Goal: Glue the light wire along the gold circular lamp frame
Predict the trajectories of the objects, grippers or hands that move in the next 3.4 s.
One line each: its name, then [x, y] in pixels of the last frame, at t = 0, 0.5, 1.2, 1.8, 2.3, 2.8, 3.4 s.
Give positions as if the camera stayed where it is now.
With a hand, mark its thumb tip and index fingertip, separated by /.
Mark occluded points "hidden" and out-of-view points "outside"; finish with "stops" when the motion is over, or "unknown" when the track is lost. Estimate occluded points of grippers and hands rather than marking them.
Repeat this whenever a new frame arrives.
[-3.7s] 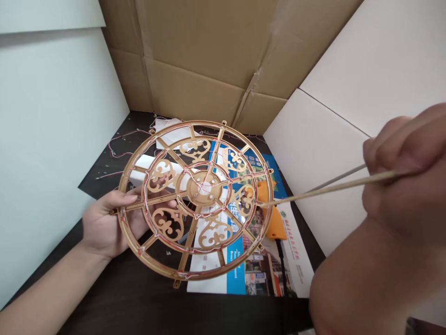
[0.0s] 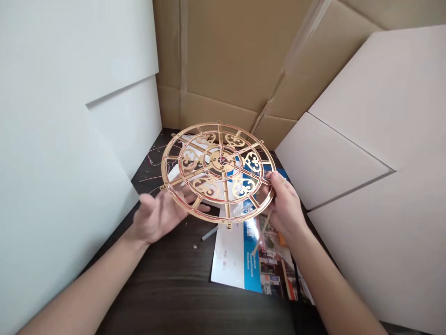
thin wooden stick: [263, 230] [266, 234] [265, 205] [257, 214] [271, 217] [270, 214] [267, 211]
left hand: [147, 193]/[195, 178] [215, 216]/[220, 209] [221, 207]/[221, 188] [222, 208]/[223, 200] [220, 207]/[220, 209] [215, 201]/[217, 197] [214, 195]/[208, 193]
right hand: [271, 171]/[267, 180] [287, 177]/[269, 187] [319, 198]/[282, 216] [287, 215]/[277, 219] [329, 202]/[300, 228] unknown

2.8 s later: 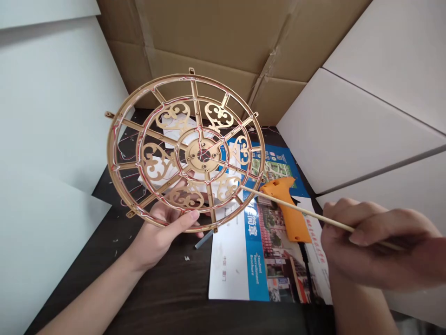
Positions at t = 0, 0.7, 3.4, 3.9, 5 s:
thin wooden stick: [284, 234] [281, 231] [304, 242] [335, 189] [290, 199]
left hand: [202, 211]/[206, 202] [199, 207]/[193, 198] [200, 210]/[196, 203] [199, 212]/[193, 210] [198, 215]/[199, 221]

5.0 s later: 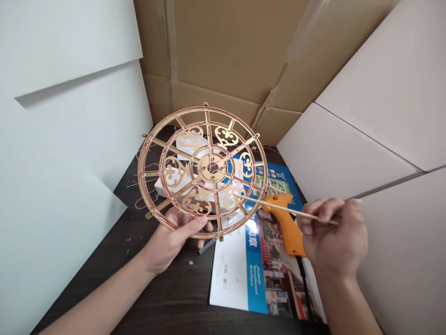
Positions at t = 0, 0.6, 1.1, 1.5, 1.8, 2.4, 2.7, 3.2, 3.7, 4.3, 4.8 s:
gold circular lamp frame with light wire: [210, 168] [209, 168] [204, 164] [200, 163] [198, 164] [197, 163] [197, 162] [198, 163] stops
thin wooden stick: [286, 209] [287, 204] [288, 209] [283, 208] [288, 215] [296, 197] [292, 207] [285, 212] [283, 212] [285, 214] [277, 226]
left hand: [210, 216]/[208, 223] [208, 219]/[206, 231] [206, 214]/[202, 219] [204, 212]/[195, 214] [202, 209]/[193, 208] [201, 210]/[191, 208] [201, 211]/[192, 209] [201, 209]/[192, 207] [203, 213]/[193, 210] [202, 213]/[192, 211] [200, 211]/[192, 205]
right hand: [355, 197]/[322, 225] [355, 192]/[334, 219] [365, 212]/[317, 229] [354, 210]/[315, 229] [327, 214]/[313, 221] [346, 200]/[331, 210] [334, 207]/[317, 218] [331, 211]/[317, 226] [326, 215]/[317, 233] [337, 224]/[313, 243] [335, 242]/[317, 258]

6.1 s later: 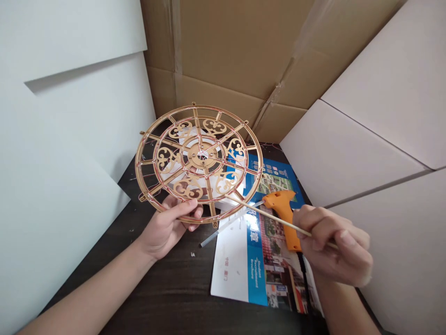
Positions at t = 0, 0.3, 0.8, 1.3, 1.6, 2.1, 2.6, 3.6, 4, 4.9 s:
gold circular lamp frame with light wire: [202, 157] [202, 157] [203, 157] [204, 158] [205, 157] [204, 158] [209, 159] [230, 176] [238, 192] [229, 174]
thin wooden stick: [282, 221] [283, 214] [283, 223] [287, 210] [283, 221] [284, 220] [291, 182] [329, 167] [300, 163] [327, 176]
left hand: [203, 203]/[195, 199] [205, 202]/[195, 198] [204, 203]/[195, 199] [205, 203]/[196, 201] [205, 204]/[196, 200] [205, 203]/[196, 203] [208, 208]/[197, 212] [213, 224]/[205, 233] [206, 222]/[214, 222] [203, 216]/[216, 197]
right hand: [339, 229]/[321, 251] [340, 225]/[322, 247] [342, 232]/[326, 253] [339, 223]/[319, 243] [336, 227]/[319, 247] [339, 225]/[322, 248] [363, 213]/[309, 217] [309, 192]/[308, 185] [309, 192]/[293, 188] [339, 199]/[318, 189]

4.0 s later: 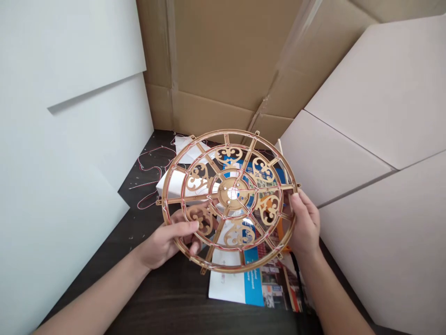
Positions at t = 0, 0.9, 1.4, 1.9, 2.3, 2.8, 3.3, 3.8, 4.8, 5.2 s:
gold circular lamp frame with light wire: [231, 195] [222, 180] [200, 164] [199, 165] [203, 166] [204, 167] [205, 167] [203, 166] [204, 165] [199, 164]
thin wooden stick: [284, 167] [308, 178] [275, 210] [271, 211] [273, 207] [286, 197] [283, 203] [277, 200] [260, 211] [269, 207]
left hand: [202, 223]/[210, 223] [200, 218]/[212, 201] [196, 201]/[197, 192] [195, 200]/[196, 195] [197, 202]/[200, 186] [198, 202]/[202, 187] [199, 202]/[202, 188] [197, 202]/[199, 194] [199, 201]/[200, 185] [195, 199]/[192, 176]
right hand: [293, 193]/[280, 191] [318, 198]/[302, 190] [344, 232]/[299, 243] [331, 228]/[292, 242] [321, 228]/[290, 243] [341, 235]/[304, 240] [339, 223]/[294, 235] [328, 213]/[289, 229] [269, 239]/[259, 237] [287, 238]/[271, 239]

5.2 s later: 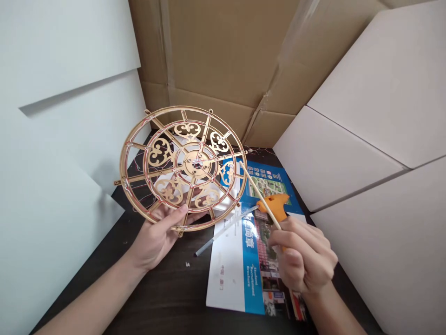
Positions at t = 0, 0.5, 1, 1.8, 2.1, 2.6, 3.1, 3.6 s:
gold circular lamp frame with light wire: [194, 166] [198, 168] [197, 167] [198, 167] [200, 168] [203, 171] stops
thin wooden stick: [269, 211] [264, 215] [271, 198] [265, 207] [264, 207] [279, 197] [268, 244] [283, 198]
left hand: [190, 203]/[188, 178] [192, 204]/[191, 180] [192, 205]/[191, 181] [192, 204]/[194, 199] [192, 207]/[195, 199] [192, 209]/[193, 185] [189, 206]/[190, 182] [191, 208]/[193, 201]
right hand: [288, 248]/[271, 247] [285, 243]/[268, 247] [290, 237]/[270, 231] [288, 241]/[269, 240] [294, 236]/[271, 237] [333, 198]/[310, 223] [332, 209]/[315, 250] [340, 205]/[310, 228]

